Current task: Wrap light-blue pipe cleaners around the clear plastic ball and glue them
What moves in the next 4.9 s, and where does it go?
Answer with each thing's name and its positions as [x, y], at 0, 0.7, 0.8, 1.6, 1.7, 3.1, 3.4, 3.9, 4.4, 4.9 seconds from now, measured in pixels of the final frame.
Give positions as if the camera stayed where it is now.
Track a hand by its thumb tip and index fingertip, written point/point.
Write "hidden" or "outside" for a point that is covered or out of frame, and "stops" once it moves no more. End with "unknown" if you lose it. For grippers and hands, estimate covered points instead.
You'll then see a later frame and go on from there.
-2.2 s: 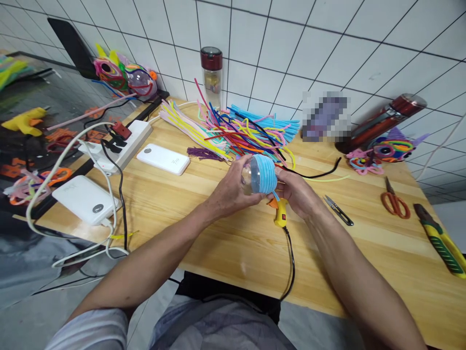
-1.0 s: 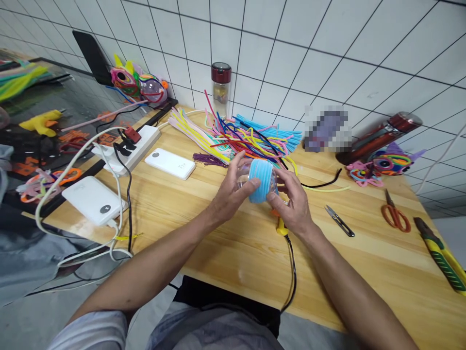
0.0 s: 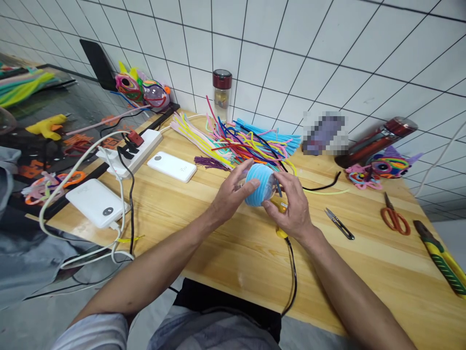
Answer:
left hand: [259, 180]/[255, 161] [257, 179]/[256, 161] [254, 177]/[256, 161] [259, 179]/[253, 167] [259, 180]/[255, 170] [258, 182]/[253, 167] [258, 183]/[251, 169] [257, 184]/[247, 168] [256, 183]/[244, 171] [254, 180]/[248, 168]
right hand: [263, 199]/[270, 172] [262, 202]/[272, 171] [262, 202]/[273, 172] [259, 202]/[265, 175] stops

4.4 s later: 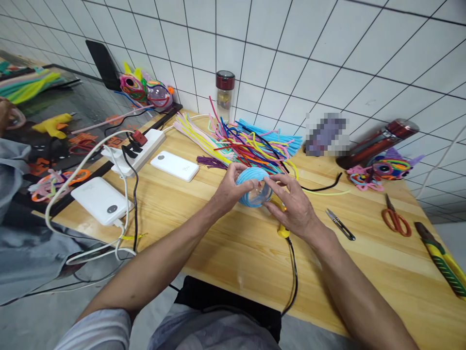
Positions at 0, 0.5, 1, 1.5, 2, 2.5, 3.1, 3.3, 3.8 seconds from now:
clear plastic ball wrapped in light-blue pipe cleaners: [254, 187] [254, 185] [255, 185] [260, 186] [262, 185] [261, 181] [255, 164] [254, 166] [255, 171]
yellow hot glue gun: [282, 214] [282, 214] [282, 214] [282, 214] [282, 214] [282, 214] [284, 210] [292, 208] [353, 198]
left hand: [259, 182]/[246, 171] [256, 179]/[250, 168] [258, 180]/[250, 169] [265, 186]/[254, 168] [267, 194]/[257, 167] [267, 186]/[253, 167] [261, 175]/[241, 150] [258, 173]/[242, 152] [251, 166]/[249, 158]
right hand: [265, 199]/[264, 177] [262, 201]/[265, 175] [260, 202]/[263, 177] [265, 196]/[269, 176] [268, 195]/[273, 176] [281, 187]/[286, 169] [279, 217]/[289, 225] [292, 212]/[297, 219] [331, 212]/[324, 206]

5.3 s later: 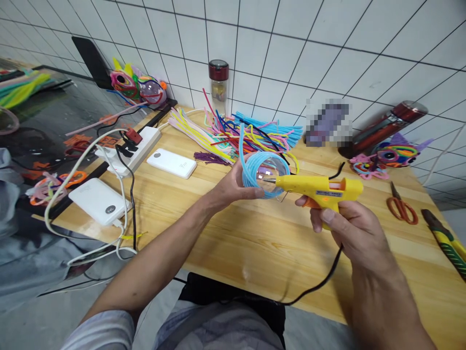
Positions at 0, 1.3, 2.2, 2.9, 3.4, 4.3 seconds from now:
yellow hot glue gun: [323, 191] [317, 201] [318, 200] [320, 200] [319, 199] [336, 191]
left hand: [267, 193]/[263, 151] [271, 198]/[264, 161] stops
right hand: [319, 207]/[309, 200] [311, 218]/[310, 217] [311, 217]/[307, 212] [312, 217]/[305, 204] [311, 217]/[307, 211] [321, 208]/[317, 197]

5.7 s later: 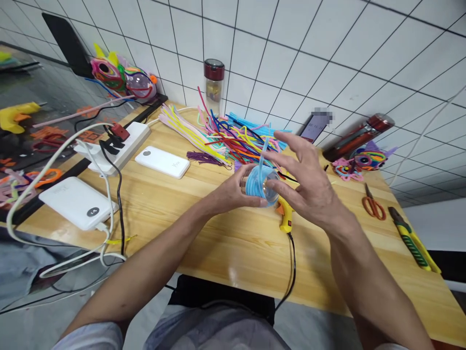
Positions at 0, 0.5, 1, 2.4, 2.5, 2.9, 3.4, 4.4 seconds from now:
clear plastic ball wrapped in light-blue pipe cleaners: [261, 185] [262, 192] [260, 190] [261, 192] [260, 193] [260, 194] [261, 195] [261, 199]
left hand: [270, 204]/[264, 167] [270, 210]/[268, 175] [270, 211]/[267, 174] [269, 209]/[264, 175] [269, 208]/[264, 175] [269, 208]/[265, 178] [269, 209]/[266, 179] [268, 214]/[269, 180]
right hand: [264, 179]/[257, 156] [267, 189]/[264, 189] [267, 186]/[266, 188] [266, 187]/[266, 190] stops

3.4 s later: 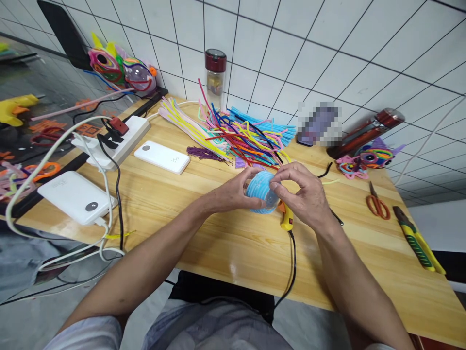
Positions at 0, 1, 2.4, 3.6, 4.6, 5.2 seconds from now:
left hand: [270, 206]/[268, 176] [269, 211]/[271, 177] [267, 192]/[268, 175] stops

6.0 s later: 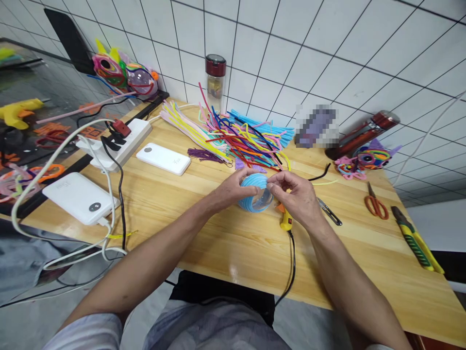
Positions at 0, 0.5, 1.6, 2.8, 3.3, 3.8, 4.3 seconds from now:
clear plastic ball wrapped in light-blue pipe cleaners: [256, 193] [255, 194] [255, 193] [251, 173] [250, 168] [256, 178] [259, 184]
yellow hot glue gun: [286, 217] [286, 217] [286, 217] [285, 203] [345, 185] [326, 182] [316, 187]
left hand: [263, 192]/[263, 176] [265, 191]/[259, 181] [262, 188]/[257, 178] [250, 161]/[246, 159] [248, 157]/[244, 155] [255, 165]/[257, 168] [262, 172]/[260, 171]
right hand: [270, 185]/[267, 185] [268, 186]/[266, 187] [268, 184]/[267, 183] [282, 211]/[292, 220] [336, 194]/[324, 191] [314, 195]/[299, 192] [308, 199]/[296, 205]

